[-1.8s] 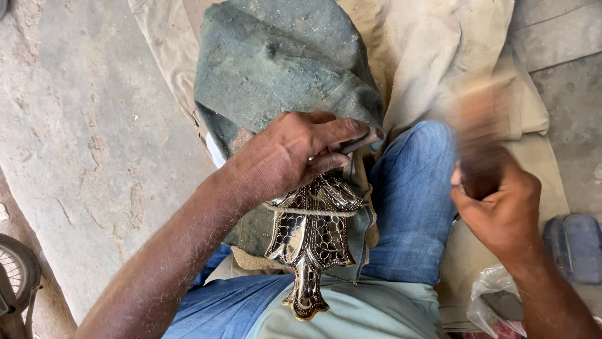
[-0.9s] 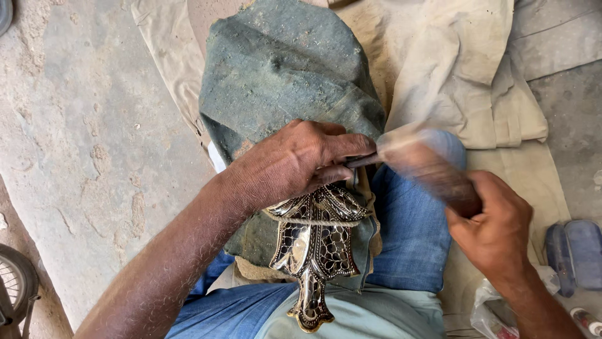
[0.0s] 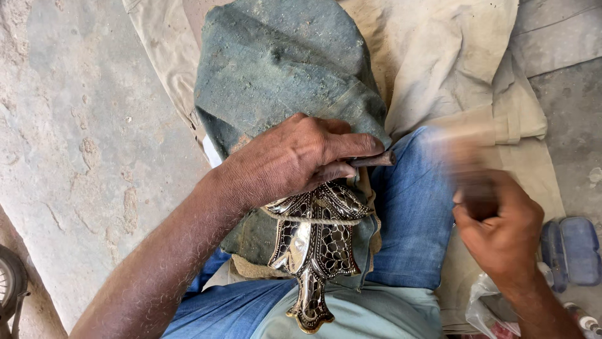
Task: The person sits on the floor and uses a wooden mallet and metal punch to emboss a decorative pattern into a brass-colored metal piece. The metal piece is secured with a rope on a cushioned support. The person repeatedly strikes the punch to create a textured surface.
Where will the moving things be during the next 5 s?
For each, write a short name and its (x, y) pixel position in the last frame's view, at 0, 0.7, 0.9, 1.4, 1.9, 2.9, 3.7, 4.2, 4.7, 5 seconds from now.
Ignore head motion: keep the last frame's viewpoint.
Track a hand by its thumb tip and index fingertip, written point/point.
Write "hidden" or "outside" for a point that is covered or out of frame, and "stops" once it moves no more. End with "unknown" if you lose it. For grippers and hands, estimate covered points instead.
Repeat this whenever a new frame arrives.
wooden mallet stick: (468, 169) (529, 195) (513, 167) (535, 218) (456, 168) (454, 116) (389, 94) (388, 94) (385, 118) (363, 92)
metal punch: (365, 161) (370, 163) (368, 153) (371, 155) (365, 161) (291, 146) (295, 131) stops
left hand: (360, 176)/(385, 151) (363, 178)/(384, 145) (364, 170)/(385, 133) (366, 171)/(388, 142) (364, 173)/(389, 141) (317, 155)/(290, 151) (316, 146)/(295, 142) (316, 145)/(292, 144) (317, 147)/(299, 142) (317, 147)/(295, 147)
right hand: (455, 193)/(471, 178) (453, 212)/(471, 197) (441, 216)/(459, 193) (466, 215)/(494, 209) (438, 204)/(453, 183) (464, 194)/(471, 144) (514, 140)/(470, 49) (498, 137)/(457, 46) (485, 157)/(441, 68) (475, 135)/(440, 56)

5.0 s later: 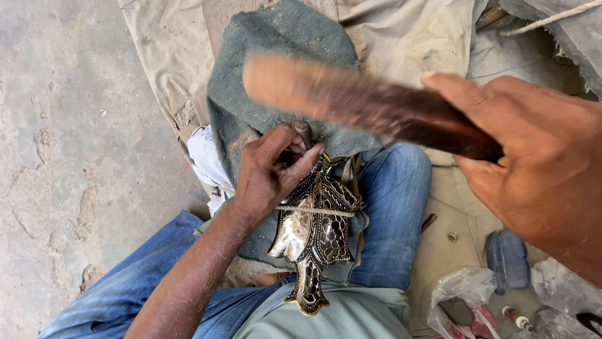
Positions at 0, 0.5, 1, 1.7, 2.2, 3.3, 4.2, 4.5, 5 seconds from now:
wooden mallet stick: (374, 105) (400, 98) (468, 104) (462, 144) (453, 141) (456, 154) (442, 177) (534, 191) (520, 206)
metal punch: (305, 137) (308, 137) (299, 132) (324, 139) (325, 145) (329, 154) (328, 161) (343, 158) (345, 159)
left hand: (320, 151)/(300, 149) (320, 154)/(299, 151) (317, 156)/(305, 135) (326, 163)/(331, 127) (323, 167)/(330, 131) (321, 173)/(337, 143) (326, 177)/(346, 148) (335, 175)/(356, 147) (338, 176)/(357, 150)
right hand: (458, 148)/(440, 84) (462, 136)/(450, 77) (457, 166)/(475, 133) (475, 189)/(480, 162) (470, 174)/(483, 146) (469, 177)/(478, 165) (477, 191)/(494, 171) (452, 208)/(462, 200) (465, 189)/(476, 179)

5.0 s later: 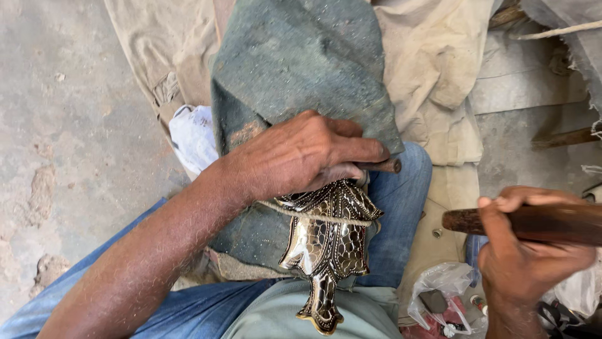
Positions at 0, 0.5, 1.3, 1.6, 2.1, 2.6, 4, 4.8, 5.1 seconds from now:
wooden mallet stick: (536, 223) (460, 207) (439, 229) (411, 215) (519, 200) (548, 126) (518, 213) (440, 192) (424, 189)
metal punch: (373, 166) (387, 175) (386, 187) (384, 172) (320, 137) (324, 147) (361, 160) stops
left hand: (366, 185)/(385, 156) (374, 187)/(405, 165) (388, 176)/(413, 178) (371, 161)/(393, 157) (330, 165)/(314, 146) (322, 169)/(331, 136) (355, 176)/(373, 141) (356, 177)/(371, 153) (357, 178)/(373, 151)
right hand: (479, 200)/(496, 193) (398, 240)/(416, 222) (401, 240)/(417, 240) (384, 235)/(397, 224) (439, 230)/(473, 193) (504, 190)/(515, 165) (455, 238)/(488, 209) (426, 244)/(449, 223) (419, 240)/(441, 225)

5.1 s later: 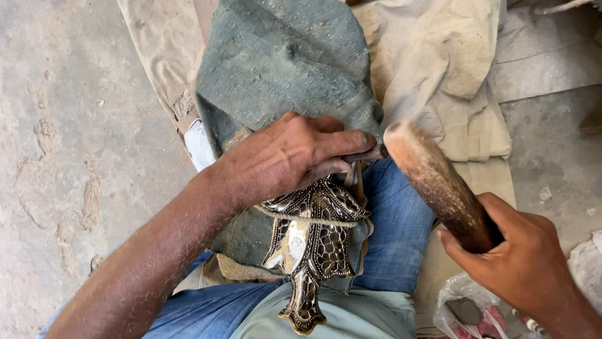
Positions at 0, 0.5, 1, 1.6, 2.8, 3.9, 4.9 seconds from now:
wooden mallet stick: (442, 186) (445, 185) (474, 188) (497, 187) (438, 218) (498, 170) (476, 149)
metal punch: (361, 154) (361, 158) (361, 160) (362, 161) (367, 160) (350, 134) (357, 149)
left hand: (354, 172)/(372, 145) (353, 173)/(376, 146) (353, 173)/(378, 147) (347, 173)/(377, 150) (363, 177)/(387, 155) (345, 162)/(357, 120) (353, 171)/(374, 134)
right hand: (437, 240)/(462, 225) (441, 240)/(462, 220) (450, 236)/(472, 217) (456, 239)/(477, 218) (418, 247)/(425, 224) (459, 235)/(475, 191) (468, 196)/(478, 178)

